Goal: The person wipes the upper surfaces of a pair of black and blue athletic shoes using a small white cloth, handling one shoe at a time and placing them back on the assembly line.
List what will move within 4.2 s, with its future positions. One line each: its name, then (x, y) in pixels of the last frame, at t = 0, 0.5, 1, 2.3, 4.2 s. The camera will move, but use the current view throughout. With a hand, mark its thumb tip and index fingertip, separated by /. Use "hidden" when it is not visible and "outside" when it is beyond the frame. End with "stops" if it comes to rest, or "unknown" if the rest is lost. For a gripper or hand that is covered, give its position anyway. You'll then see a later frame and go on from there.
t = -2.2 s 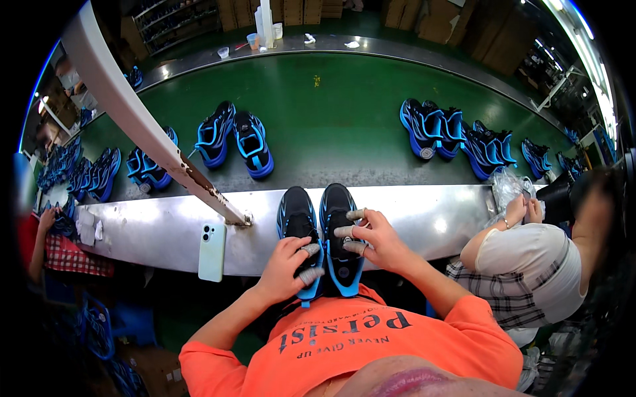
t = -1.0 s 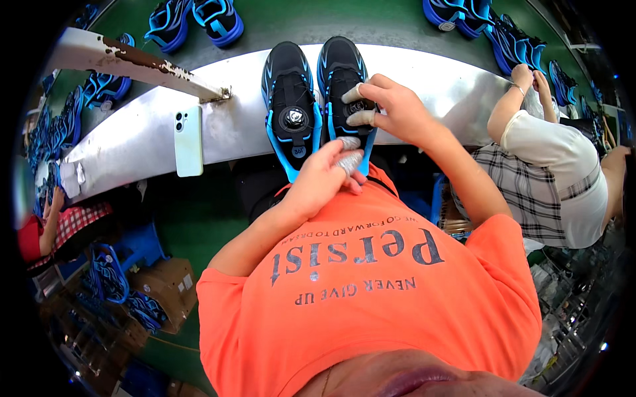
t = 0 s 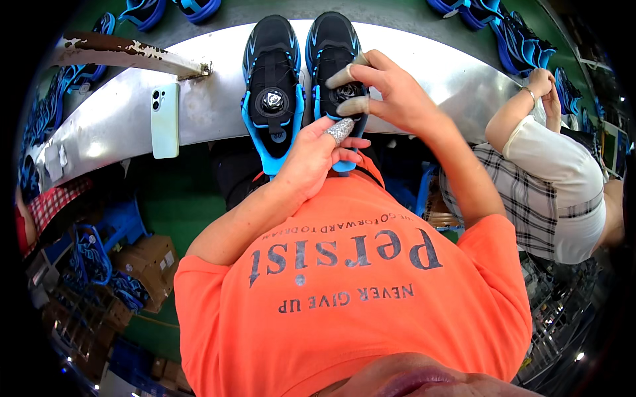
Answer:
black and blue athletic shoe (left foot): (272, 89) (272, 89) (272, 89) (262, 86) (259, 78)
black and blue athletic shoe (right foot): (336, 84) (333, 83) (328, 79) (319, 79) (318, 73)
left hand: (347, 125)/(357, 123) (345, 121)/(354, 121) (341, 126)/(354, 125) (270, 106)/(273, 75) (262, 111)/(273, 107)
right hand: (346, 108)/(334, 85) (342, 105)/(336, 84) (332, 99)/(330, 78) (324, 60)/(316, 56) (270, 92)/(254, 78)

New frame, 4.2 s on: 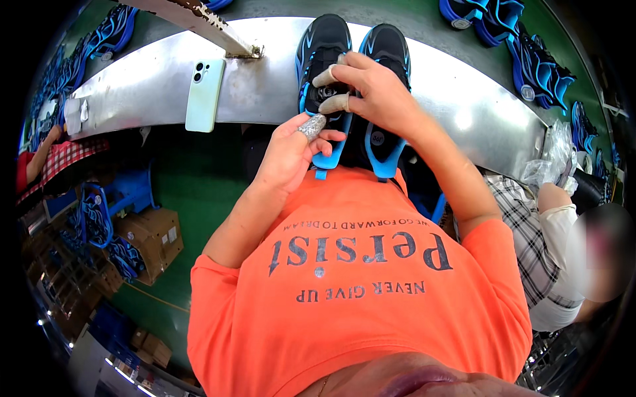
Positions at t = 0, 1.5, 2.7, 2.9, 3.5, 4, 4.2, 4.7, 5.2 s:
black and blue athletic shoe (left foot): (324, 89) (319, 90) (324, 97) (320, 106) (319, 116) outside outside outside outside
black and blue athletic shoe (right foot): (386, 97) (386, 97) (383, 103) (382, 107) (382, 113) (370, 10) outside outside outside
black and blue athletic shoe (left foot): (461, 12) (461, 12) (461, 12) (461, 12) (461, 12) (461, 12) (461, 12) (452, 18) (370, 100)
black and blue athletic shoe (right foot): (499, 21) (499, 21) (499, 21) (499, 21) (499, 21) (499, 21) (501, 10) (474, 40) (411, 103)
left hand: (316, 120)/(328, 118) (317, 121)/(329, 116) (314, 126)/(329, 124) (314, 130)/(329, 127) (343, 168)/(349, 152) outside outside (345, 111)/(348, 92) (333, 103)/(334, 68)
right hand: (331, 105)/(317, 85) (325, 105)/(318, 86) (383, 122)/(388, 100) (385, 125)/(391, 104) (377, 77)/(370, 67) (457, 48)/(452, 38) (458, 12)/outside (447, 41)/(438, 21) (423, 145)/(424, 103)

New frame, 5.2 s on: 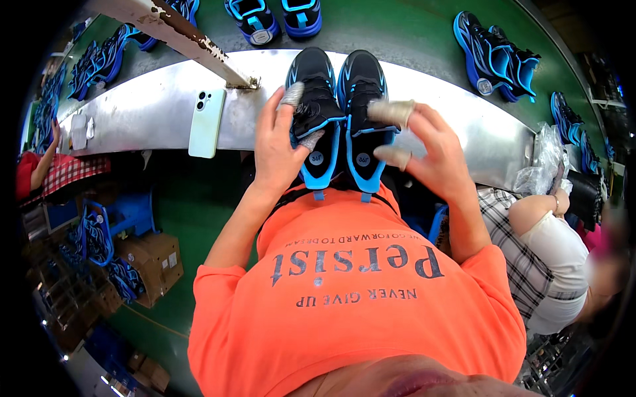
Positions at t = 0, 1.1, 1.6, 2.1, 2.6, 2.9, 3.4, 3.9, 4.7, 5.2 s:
black and blue athletic shoe (right foot): (365, 116) (364, 121) (367, 121) (368, 125) (370, 136) (373, 141) (371, 129) stops
left hand: (302, 129)/(298, 95) (323, 148)/(329, 115) (321, 137)/(324, 114) (319, 136)/(323, 114) (364, 175)/(374, 165) (374, 172)/(384, 165) (377, 163)/(384, 161) stops
right hand: (384, 156)/(375, 113) (376, 143)/(367, 120) (367, 134)/(361, 119) (374, 142)/(366, 125) (372, 151)/(363, 133) (375, 150)/(359, 126) (366, 147)/(345, 118) (368, 147)/(347, 115) (364, 146)/(343, 124) (363, 147)/(336, 122)

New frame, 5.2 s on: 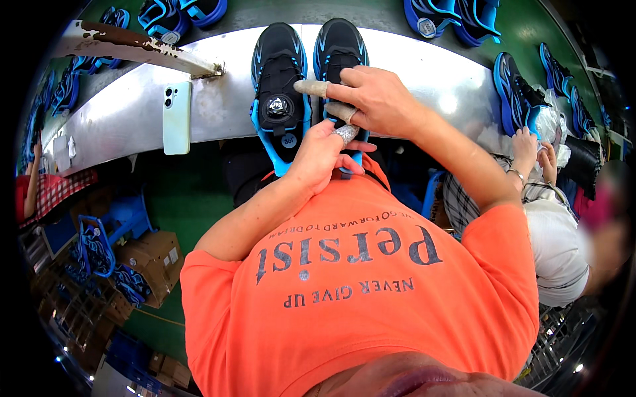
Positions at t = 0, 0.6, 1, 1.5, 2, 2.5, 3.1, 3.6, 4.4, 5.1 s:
black and blue athletic shoe (left foot): (279, 94) (281, 96) (284, 96) (283, 98) (281, 97) (283, 98) (275, 94) (274, 94) (271, 81) (239, 26)
black and blue athletic shoe (right foot): (342, 87) (338, 93) (338, 94) (338, 94) (338, 94) (338, 94) (338, 94) (338, 94) (332, 82) (296, 27)
left hand: (352, 124)/(360, 122) (284, 126)/(295, 96) (281, 117)/(289, 80) (282, 121)/(290, 89) (278, 113)/(282, 79) (261, 146)/(271, 138) (280, 125)/(292, 118) (280, 125)/(294, 122) (320, 153)/(321, 129) (269, 19)/(265, 21)
right hand: (335, 108)/(299, 84) (321, 48)/(319, 32) (297, 44)/(288, 27) (292, 47)/(280, 30) (293, 47)/(281, 31) (293, 46)/(278, 30) (286, 112)/(262, 101) (284, 107)/(272, 92) (353, 80)/(335, 62) (384, 25)/(377, 10)

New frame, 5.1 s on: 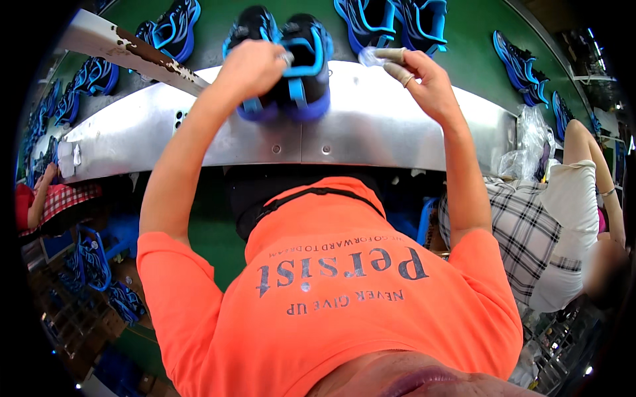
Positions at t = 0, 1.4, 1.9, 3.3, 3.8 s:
black and blue athletic shoe (left foot): (253, 62) (191, 20) stops
black and blue athletic shoe (right foot): (305, 66) (233, 23) stops
black and blue athletic shoe (left foot): (368, 24) (281, 126) (297, 129) (303, 131) (308, 136)
black and blue athletic shoe (right foot): (422, 24) (334, 138) (345, 129) (356, 137) (363, 140)
left hand: (280, 56)/(276, 56) (290, 128)/(289, 97) (310, 149)/(318, 143) (303, 142)/(310, 131) (310, 142)/(316, 125)
right hand: (385, 68)/(379, 53) (363, 142)/(356, 101) (362, 140)/(338, 130) (350, 141)/(341, 120) (359, 134)/(351, 118)

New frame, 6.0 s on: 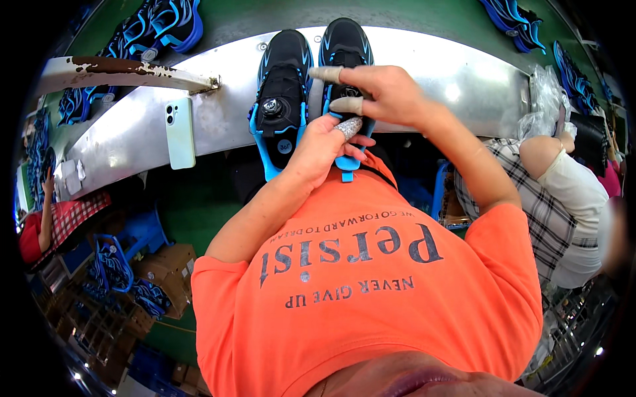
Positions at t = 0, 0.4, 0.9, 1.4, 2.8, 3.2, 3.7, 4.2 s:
black and blue athletic shoe (right foot): (347, 89) (348, 88) (349, 90) (348, 93) (350, 106) (345, 93) stops
left hand: (355, 120)/(364, 122) (355, 120)/(364, 121) (355, 121)/(364, 121) (354, 121)/(363, 121) (351, 145)/(363, 140) (299, 121)/(296, 97) (286, 125)/(289, 93) (266, 144)/(276, 126)
right hand: (343, 103)/(318, 75) (341, 106)/(315, 89) (362, 103)/(340, 87) (353, 108)/(339, 93) (362, 127)/(345, 107) (355, 53)/(345, 39) (266, 61)/(260, 41) (219, 109)/(206, 97)

